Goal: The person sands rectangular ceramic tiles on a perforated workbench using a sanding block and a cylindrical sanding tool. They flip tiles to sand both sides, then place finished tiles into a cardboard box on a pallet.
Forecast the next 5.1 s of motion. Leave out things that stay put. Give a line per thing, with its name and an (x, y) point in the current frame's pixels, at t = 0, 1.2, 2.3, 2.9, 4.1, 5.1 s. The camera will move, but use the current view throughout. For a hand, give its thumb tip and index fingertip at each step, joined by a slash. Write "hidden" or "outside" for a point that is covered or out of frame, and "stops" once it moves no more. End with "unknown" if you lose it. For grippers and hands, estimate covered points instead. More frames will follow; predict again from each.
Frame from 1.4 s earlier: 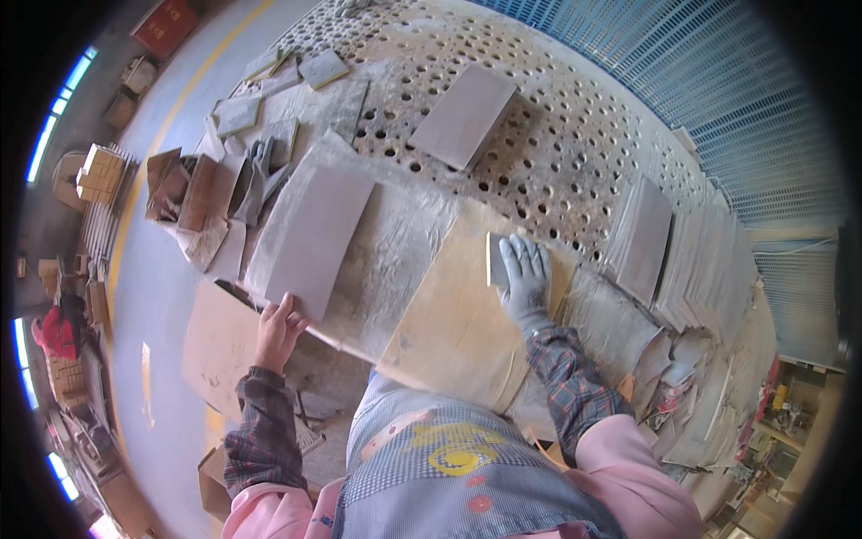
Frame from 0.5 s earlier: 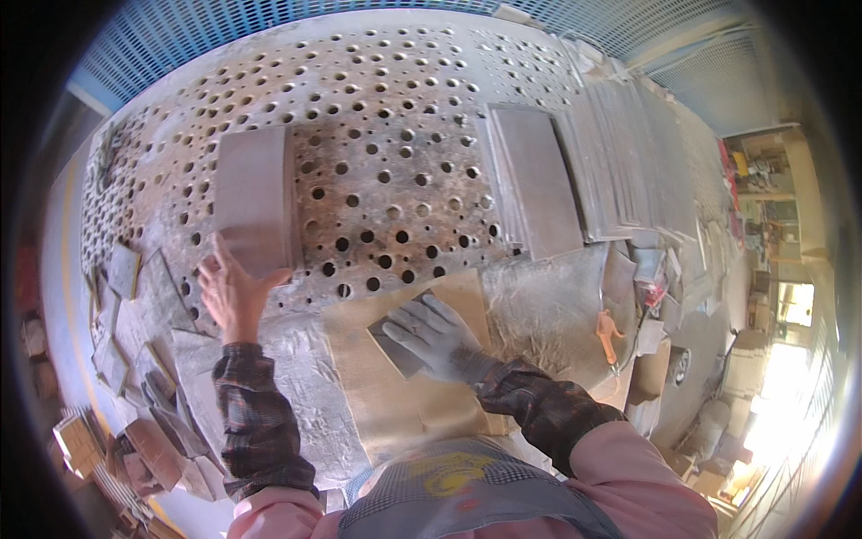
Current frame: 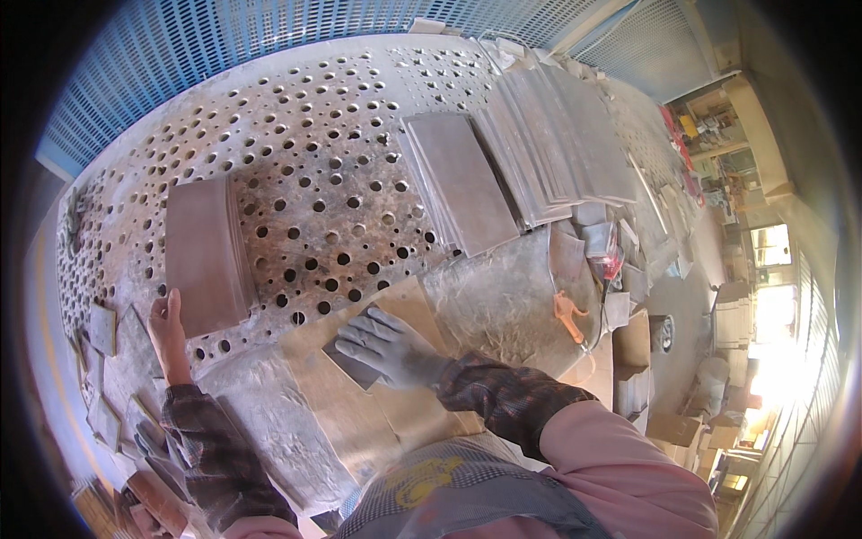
yellow-edged sanding block: (361, 350) (353, 407) (373, 405) (353, 415) (397, 431) (311, 382)
grey rectangular tile: (201, 256) (377, 416) (377, 412) (377, 413) (363, 406) (369, 400)
left hand: (176, 291)/(178, 307) (380, 463)/(382, 453) (384, 464)/(386, 456) (385, 468)/(385, 458) (434, 442)/(401, 423) (435, 443)/(415, 428)
right hand: (374, 367)/(340, 343) (352, 422)/(324, 405) (376, 425)/(352, 410) (356, 422)/(334, 417) (408, 415)/(381, 409) (352, 433)/(322, 419)

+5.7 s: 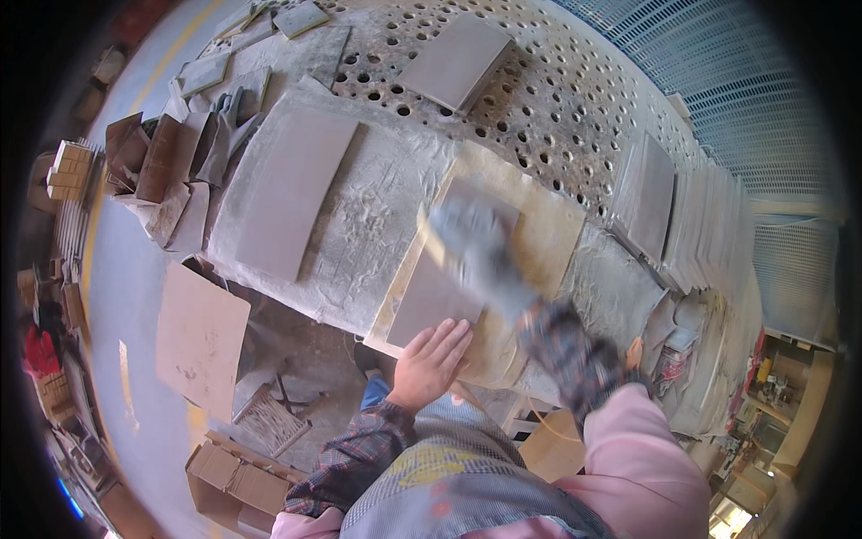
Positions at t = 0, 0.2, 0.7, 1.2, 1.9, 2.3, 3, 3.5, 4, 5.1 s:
yellow-edged sanding block: (447, 232) (440, 304) (486, 246) (523, 315) (510, 245) (513, 254) (516, 238) (449, 309) (459, 222) (474, 305)
grey rectangular tile: (451, 269) (457, 261) (450, 264) (452, 265) (358, 210) (359, 218) stops
grey rectangular tile: (455, 62) (455, 62) (455, 62) (455, 62) (455, 62) (454, 67) (475, 92) (456, 289) (452, 296) (456, 288)
left hand: (461, 359)/(465, 334) (461, 362)/(466, 334) (457, 360)/(463, 332) (461, 354)/(461, 314) (406, 183)/(378, 138) (400, 93)/(395, 112) (397, 126)/(390, 146) (405, 340)/(409, 339) (410, 337)/(411, 328) (405, 342)/(406, 334)
right hand: (445, 248)/(437, 212) (464, 217)/(461, 189) (478, 266)/(480, 227) (516, 323)/(519, 291) (503, 262)/(509, 221) (505, 268)/(509, 231) (510, 253)/(519, 217) (452, 305)/(440, 270) (434, 261)/(444, 221) (468, 290)/(475, 259)

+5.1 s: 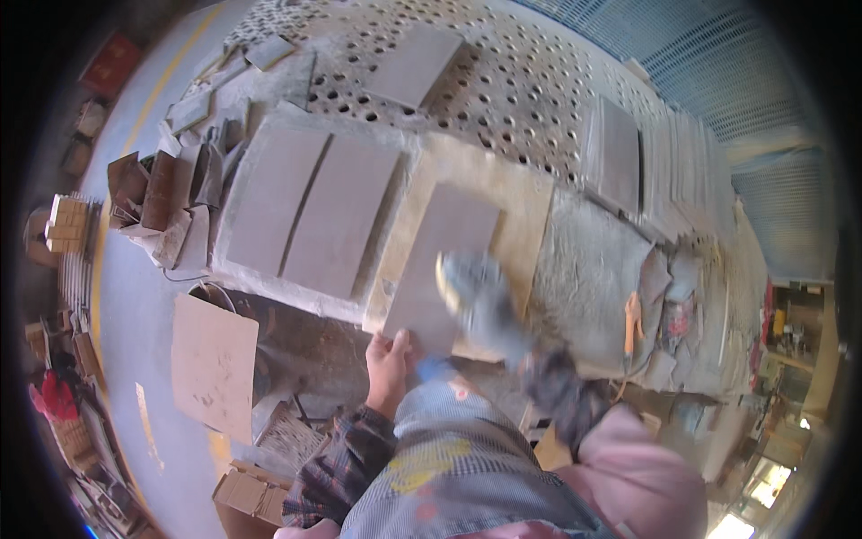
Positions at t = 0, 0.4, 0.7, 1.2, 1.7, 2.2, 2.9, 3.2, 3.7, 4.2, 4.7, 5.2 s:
yellow-edged sanding block: (459, 280) (461, 217) (434, 208) (436, 345) (497, 358) (538, 294) (420, 279) (415, 276) (447, 214) (447, 306) (473, 212) (428, 241)
left hand: (402, 329)/(403, 322) (404, 329)/(405, 323) (404, 332)/(405, 323) (404, 334)/(405, 325) (364, 304)/(370, 304) (479, 247)/(483, 218) (458, 351)/(456, 313) (457, 351)/(455, 319) (436, 360)/(442, 328) (427, 365)/(440, 333) (424, 362)/(437, 335) (424, 357)/(437, 335)
right hand: (453, 268)/(453, 237) (443, 269)/(436, 241) (422, 251)/(413, 224) (440, 295)/(426, 270) (494, 377)/(492, 353) (519, 316)/(532, 287) (421, 264)/(412, 229) (419, 255)/(416, 218) (438, 225)/(444, 191) (446, 291)/(444, 248) (449, 263)/(449, 235) (426, 238)/(420, 213)

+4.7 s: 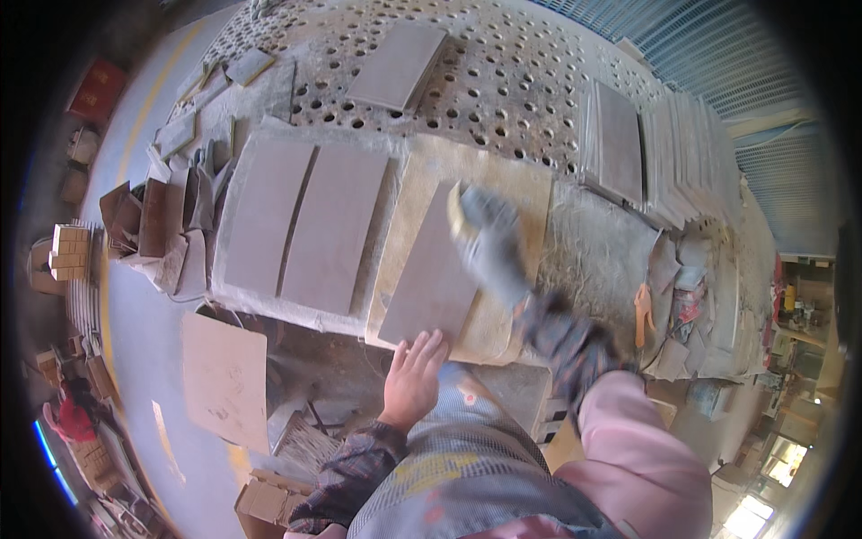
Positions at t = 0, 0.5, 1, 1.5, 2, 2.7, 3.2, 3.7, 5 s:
yellow-edged sanding block: (470, 214) (425, 249) (446, 341) (548, 309) (542, 253) (507, 234) (532, 237) (418, 303) (447, 304)
grey rectangular tile: (440, 268) (444, 265) (445, 263) (528, 264) (597, 267) stops
grey rectangular tile: (396, 66) (396, 66) (396, 66) (396, 66) (396, 66) (384, 65) (436, 264) (444, 268) (443, 273)
left hand: (431, 370)/(442, 342) (430, 365)/(442, 342) (422, 364)/(431, 348) (503, 306)/(501, 270) (389, 115)/(375, 115) (350, 90)/(351, 96) (409, 323)/(412, 318) (424, 343)/(426, 337) (422, 343)/(424, 336)
right hand: (450, 268)/(447, 240) (423, 246)/(414, 220) (449, 335)/(446, 301) (574, 297)/(545, 290) (568, 242)/(551, 242) (519, 229)/(508, 230) (517, 275)/(527, 242) (414, 286)/(406, 254) (441, 292)/(435, 265)

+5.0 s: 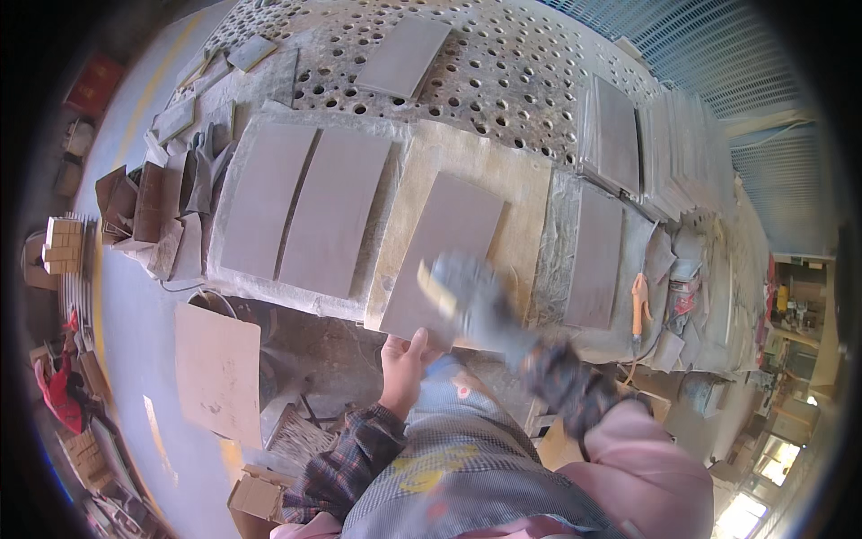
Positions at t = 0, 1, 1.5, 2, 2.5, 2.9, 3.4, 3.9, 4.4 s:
yellow-edged sanding block: (447, 287) (601, 226) (470, 264) (468, 185) (427, 207) (437, 192) (435, 170) (460, 235) (559, 260)
grey rectangular tile: (442, 259) (430, 263) (459, 233) (456, 241) (458, 241) (458, 241) (456, 235) (459, 232) (465, 235)
left hand: (420, 330)/(422, 322) (349, 258)/(357, 258) (462, 310)/(458, 274) (472, 333)/(470, 296) (472, 335)/(471, 300) (472, 335)/(471, 300) (472, 333)/(471, 300) (471, 334)/(470, 299) (455, 271)/(439, 225)
right hand: (441, 275)/(436, 248) (587, 238)/(581, 227) (477, 269)/(474, 227) (461, 239)/(452, 202) (426, 218)/(414, 182) (435, 219)/(437, 176) (422, 219)/(426, 170) (451, 236)/(453, 192) (573, 272)/(555, 259)

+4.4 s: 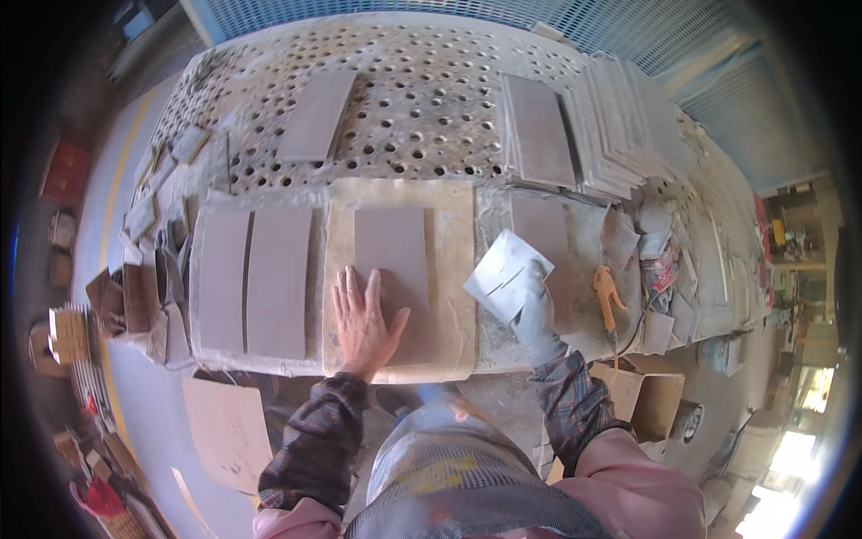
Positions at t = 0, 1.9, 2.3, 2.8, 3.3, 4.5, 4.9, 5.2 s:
yellow-edged sanding block: (508, 275) (412, 311) (383, 334) (423, 257) (397, 301) (454, 345) (443, 353) (440, 355)
grey rectangular tile: (392, 280) (521, 261) stops
grey rectangular tile: (317, 116) (408, 314) (412, 301) (409, 308) (411, 306) (396, 306) (393, 298) (393, 298)
left hand: (402, 312)/(376, 273) (376, 364)/(379, 364) (382, 365)/(384, 362) (381, 366)/(382, 361) (379, 365)/(381, 364) (377, 386)/(382, 388) (396, 300)/(416, 261) (394, 308)/(416, 269)
right hand: (523, 284)/(505, 274) (428, 310)/(423, 283) (380, 328)/(366, 297) (415, 298)/(408, 269) (391, 332)/(374, 302) (440, 358)/(443, 324) (434, 363)/(430, 337) (433, 368)/(427, 342)

